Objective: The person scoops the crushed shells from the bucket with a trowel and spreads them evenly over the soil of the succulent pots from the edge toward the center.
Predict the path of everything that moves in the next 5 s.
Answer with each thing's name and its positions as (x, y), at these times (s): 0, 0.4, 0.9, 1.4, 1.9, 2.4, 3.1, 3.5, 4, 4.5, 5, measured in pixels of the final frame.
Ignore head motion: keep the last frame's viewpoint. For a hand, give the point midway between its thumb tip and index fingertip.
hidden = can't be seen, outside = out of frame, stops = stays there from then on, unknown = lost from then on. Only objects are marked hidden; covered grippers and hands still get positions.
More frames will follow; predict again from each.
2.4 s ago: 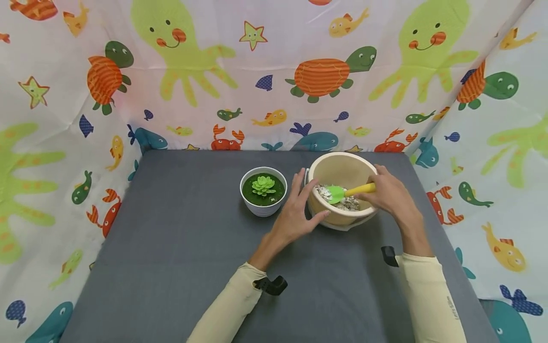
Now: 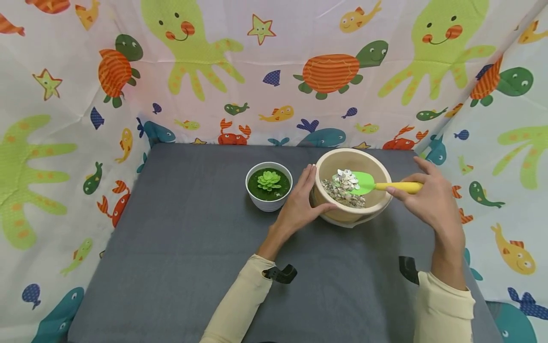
green trowel with yellow handle: (378, 186) (379, 184) (375, 184) (370, 182) (357, 180) (343, 179) (323, 177) (311, 176) (292, 175) (280, 174) (280, 169)
left hand: (327, 186) (315, 183) (296, 179) (283, 178) (274, 177) (272, 178) (269, 180) (264, 181) stops
right hand: (396, 187) (398, 185) (397, 186) (390, 183) (377, 181) (363, 179) (341, 177) (327, 176) (306, 175) (288, 173) (285, 168)

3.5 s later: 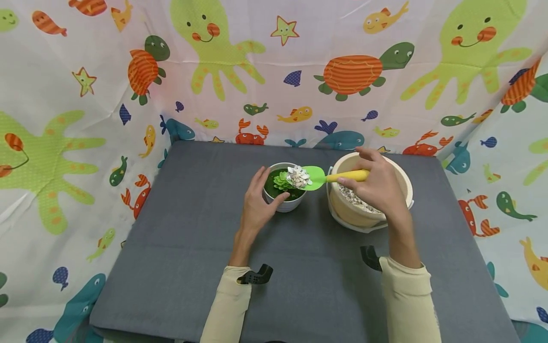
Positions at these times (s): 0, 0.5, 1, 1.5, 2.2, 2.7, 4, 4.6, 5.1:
green trowel with yellow handle: (329, 178) (310, 176) (298, 175) (298, 170) (302, 170) (312, 169) (399, 185) (392, 188) (391, 188)
left hand: (281, 181) (282, 182) (279, 182) (279, 183) (279, 185) (280, 189) (298, 182) (340, 185) (350, 192)
right hand: (345, 179) (324, 177) (305, 174) (303, 169) (309, 170) (321, 170) (410, 185) (401, 190) (398, 191)

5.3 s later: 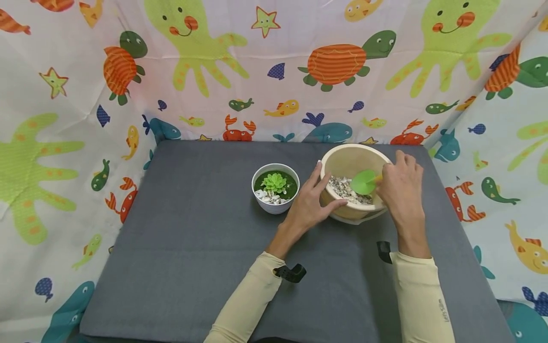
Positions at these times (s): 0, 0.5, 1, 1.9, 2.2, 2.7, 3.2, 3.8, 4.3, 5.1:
green trowel with yellow handle: (378, 180) (371, 180) (364, 185) (362, 183) (367, 181) (371, 183) (379, 182) (380, 181) (373, 180) (356, 184)
right hand: (384, 183) (380, 185) (373, 190) (371, 182) (378, 180) (387, 180) (397, 180) (401, 180) (395, 179) (376, 182)

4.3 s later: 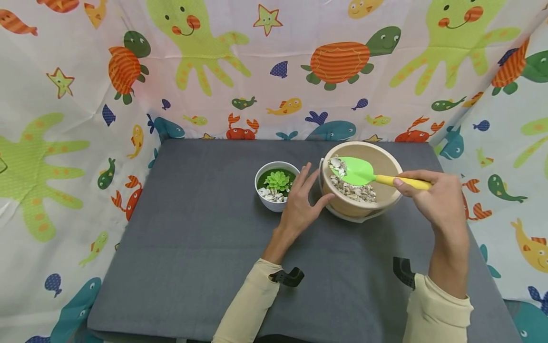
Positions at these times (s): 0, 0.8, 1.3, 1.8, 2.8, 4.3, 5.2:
green trowel with yellow handle: (377, 178) (359, 182) (352, 181) (346, 183) (336, 186) (306, 181) (296, 176)
left hand: (327, 182) (312, 181) (304, 181) (298, 182) (285, 183) (267, 183) (269, 186)
right hand: (399, 177) (379, 180) (372, 179) (365, 180) (352, 183) (320, 178) (301, 176)

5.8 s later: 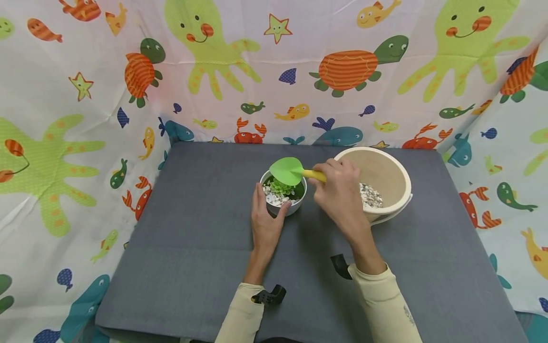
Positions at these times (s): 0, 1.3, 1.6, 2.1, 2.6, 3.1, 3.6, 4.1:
green trowel with yellow handle: (306, 172) (386, 172) (397, 179) (385, 186) (383, 187) (382, 188) (372, 192) (368, 192)
left hand: (277, 192) (313, 182) (341, 180) (346, 184) stops
right hand: (314, 174) (398, 175) (404, 181) (393, 188) (389, 190) (387, 189) (378, 190) (377, 187)

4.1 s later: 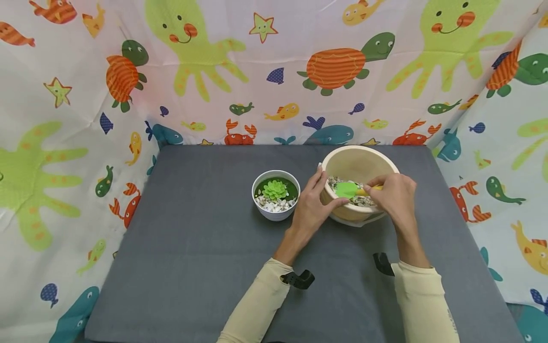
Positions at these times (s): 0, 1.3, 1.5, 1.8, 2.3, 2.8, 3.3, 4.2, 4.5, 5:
green trowel with yellow handle: (360, 191) (380, 184) (380, 184) (380, 184) (378, 185) (373, 187) (364, 186) (350, 181) (348, 182) (343, 182)
left hand: (338, 185) (336, 185) (337, 185) (336, 183) (324, 181) (317, 181) (309, 181) (297, 180) (293, 180) (288, 180)
right hand: (368, 185) (400, 180) (400, 180) (402, 180) (400, 181) (393, 182) (385, 181) (372, 176) (368, 176) (363, 176)

